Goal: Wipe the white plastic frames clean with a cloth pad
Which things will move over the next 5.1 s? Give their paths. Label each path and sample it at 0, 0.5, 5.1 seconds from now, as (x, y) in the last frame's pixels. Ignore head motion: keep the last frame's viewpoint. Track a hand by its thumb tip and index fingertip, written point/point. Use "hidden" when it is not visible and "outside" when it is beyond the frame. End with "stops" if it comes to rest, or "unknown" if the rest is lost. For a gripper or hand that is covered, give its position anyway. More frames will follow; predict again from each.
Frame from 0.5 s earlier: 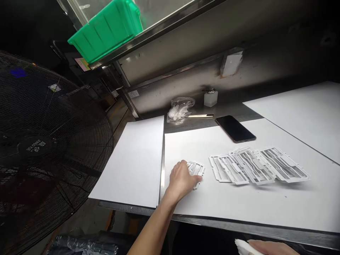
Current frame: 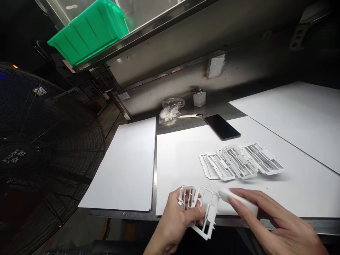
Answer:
white cloth pad: (238, 202) hidden (249, 206)
bunch of white plastic frames: (186, 198) (200, 224) (194, 197)
white plastic frame: (205, 212) (220, 245) hidden
left hand: (208, 207)/(199, 199) (220, 245)/(210, 233) (216, 199)/(201, 183)
right hand: (235, 200)/(231, 191) (235, 221)/(233, 231) (241, 208)/(234, 196)

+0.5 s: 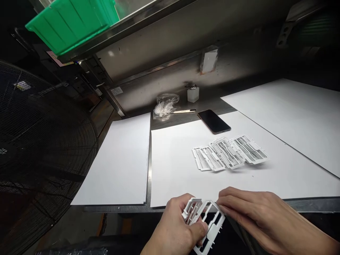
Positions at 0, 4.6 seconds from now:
bunch of white plastic frames: (192, 210) (186, 187)
left hand: (209, 227)/(201, 218) (207, 187)/(194, 174)
right hand: (224, 205)/(221, 214) (229, 193)/(223, 183)

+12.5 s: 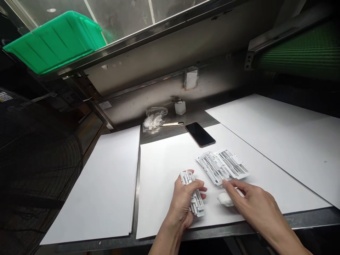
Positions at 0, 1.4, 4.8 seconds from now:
white cloth pad: (226, 199) (196, 225) hidden
bunch of white plastic frames: (192, 193) outside (183, 254)
left hand: (203, 182)/(191, 173) (182, 243)/(194, 225) (178, 239)/(192, 220)
right hand: (226, 180)/(225, 189) (202, 224)/(196, 219) unknown

